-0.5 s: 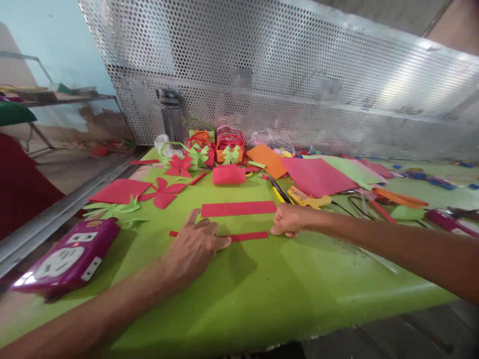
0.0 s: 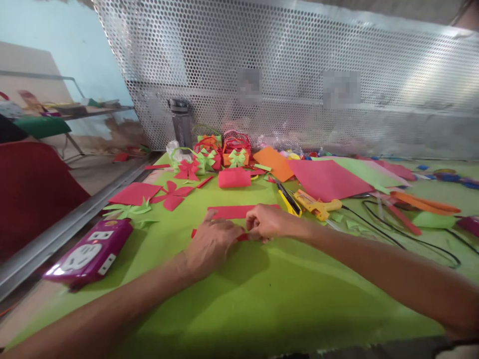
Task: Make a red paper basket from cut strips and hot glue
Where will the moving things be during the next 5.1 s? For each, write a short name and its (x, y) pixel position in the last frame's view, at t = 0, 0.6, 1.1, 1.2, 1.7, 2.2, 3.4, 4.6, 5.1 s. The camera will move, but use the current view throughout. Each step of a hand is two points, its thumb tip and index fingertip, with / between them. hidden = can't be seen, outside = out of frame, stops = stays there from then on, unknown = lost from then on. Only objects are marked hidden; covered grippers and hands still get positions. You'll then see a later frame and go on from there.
right hand: (251, 239)/(247, 236) (250, 241)/(245, 236) (253, 241)/(260, 246) (255, 239)/(261, 246) (260, 238)/(266, 244) (261, 239)/(269, 245) (267, 232)/(271, 241) (266, 230)/(273, 238) (262, 231)/(265, 232)

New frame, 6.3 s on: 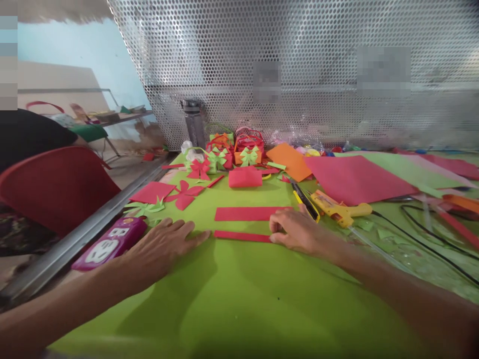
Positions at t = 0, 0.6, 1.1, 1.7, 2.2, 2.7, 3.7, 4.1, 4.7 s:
narrow folded red paper strip: (245, 236) (252, 233) (252, 234) (255, 229) (257, 232) (255, 234) (250, 217) (249, 216) (252, 234)
left hand: (171, 240)/(207, 233) (237, 235)/(241, 233) (244, 239)/(239, 237) (244, 229)/(254, 228) (244, 231)/(248, 239) (242, 233)/(248, 239) (221, 221)/(230, 228) (217, 218)/(224, 225) (239, 235)/(245, 240)
right hand: (273, 237)/(278, 237) (264, 232)/(269, 237) (282, 243)/(278, 251) (278, 235)/(268, 234) (276, 234)/(267, 240) (272, 234)/(261, 240) (272, 216)/(270, 227) (275, 212)/(273, 222) (261, 233)/(255, 233)

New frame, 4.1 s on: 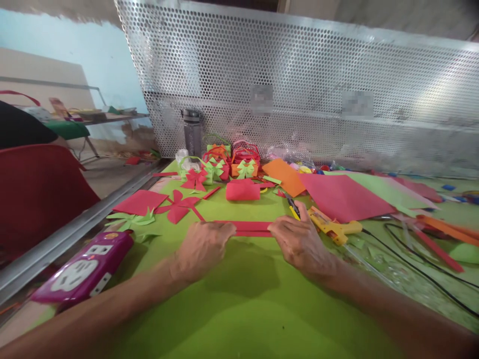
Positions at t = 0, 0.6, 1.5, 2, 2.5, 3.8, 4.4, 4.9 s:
narrow folded red paper strip: (250, 232) (254, 252) (254, 252) (253, 248) (251, 241) (245, 223) (254, 248) (251, 242)
left hand: (215, 233)/(222, 241) (239, 252)/(245, 259) unknown
right hand: (278, 229)/(274, 239) (264, 252)/(257, 250) (270, 253)/(257, 250) (268, 252)/(257, 250) (276, 247)/(266, 251) (289, 231)/(275, 238) (273, 254)/(262, 254) (276, 247)/(266, 246)

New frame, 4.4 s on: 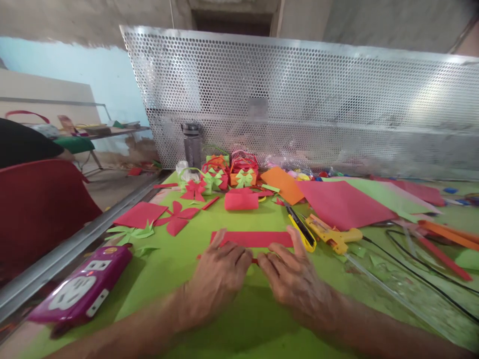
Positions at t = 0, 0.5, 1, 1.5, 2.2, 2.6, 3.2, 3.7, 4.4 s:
narrow folded red paper strip: (253, 260) (250, 254) (267, 226) (252, 247) (247, 249) (227, 233) (217, 226) (238, 250) (249, 274)
left hand: (245, 261)/(251, 261) (229, 252)/(235, 259) (214, 220)/(218, 222) (244, 230)/(252, 238) (246, 235)/(236, 254) (225, 223)/(220, 235) (237, 227)/(238, 225) (219, 259)/(227, 262) (230, 285)/(240, 285)
right hand: (272, 266)/(261, 266) (275, 258)/(265, 258) (280, 232)/(280, 248) (254, 252)/(257, 272) (249, 258)/(258, 272) (253, 259)/(260, 274) (243, 276)/(248, 291) (258, 269)/(247, 261) (260, 276)/(255, 280)

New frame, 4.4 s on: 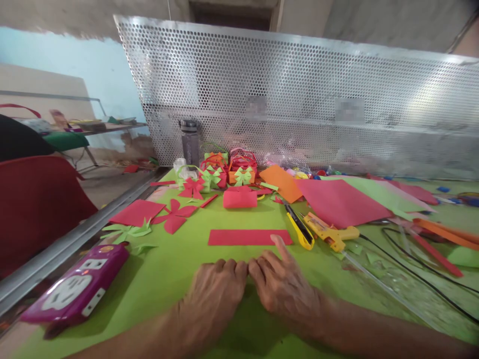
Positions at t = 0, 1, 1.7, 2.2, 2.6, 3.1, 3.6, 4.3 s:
narrow folded red paper strip: (248, 271) (230, 230) (251, 249) (249, 251) (240, 247) (249, 264) (248, 250) (262, 239)
left hand: (229, 283)/(239, 282) (235, 231)/(234, 253) (263, 250)/(259, 270) (260, 255)/(256, 274) (246, 254)/(243, 274) (234, 270)/(241, 273) (220, 255)/(231, 257) (260, 249)/(264, 245)
right hand: (259, 274)/(254, 278) (276, 224)/(269, 231) (258, 233)/(248, 242) (275, 212)/(268, 215) (295, 199)/(284, 199) (264, 265)/(260, 271) (274, 254)/(266, 259) (256, 242)/(254, 256)

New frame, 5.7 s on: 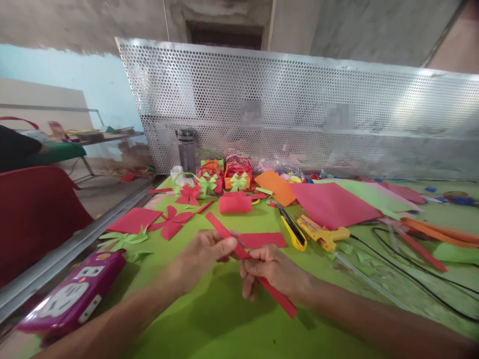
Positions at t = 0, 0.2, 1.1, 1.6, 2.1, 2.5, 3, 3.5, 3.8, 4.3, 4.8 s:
narrow folded red paper strip: (246, 258) (247, 260) (243, 261) (214, 234) (242, 215) (227, 226) stops
wide red paper strip: (245, 240) (245, 240) (245, 240) (245, 240) (245, 240) (246, 240) (241, 239) (243, 263) (237, 267) (234, 271) (233, 272)
left hand: (241, 242)/(243, 253) (247, 247)/(247, 276) (252, 253)/(245, 289) (214, 221)/(221, 231) (219, 227)/(221, 232) (227, 257)/(230, 250) (234, 257)/(233, 248) (228, 267)/(227, 277) (209, 276)/(217, 277) (235, 284)/(235, 297) (239, 277)/(233, 293)
right hand: (238, 267)/(243, 280) (237, 269)/(242, 280) (236, 263)/(240, 278) (238, 266)/(245, 280) (255, 234)/(258, 245) (271, 237)/(270, 241) (269, 249)/(265, 252) (260, 282)/(263, 274) (273, 279)/(273, 290) (266, 285)/(273, 297) (274, 286)/(278, 291)

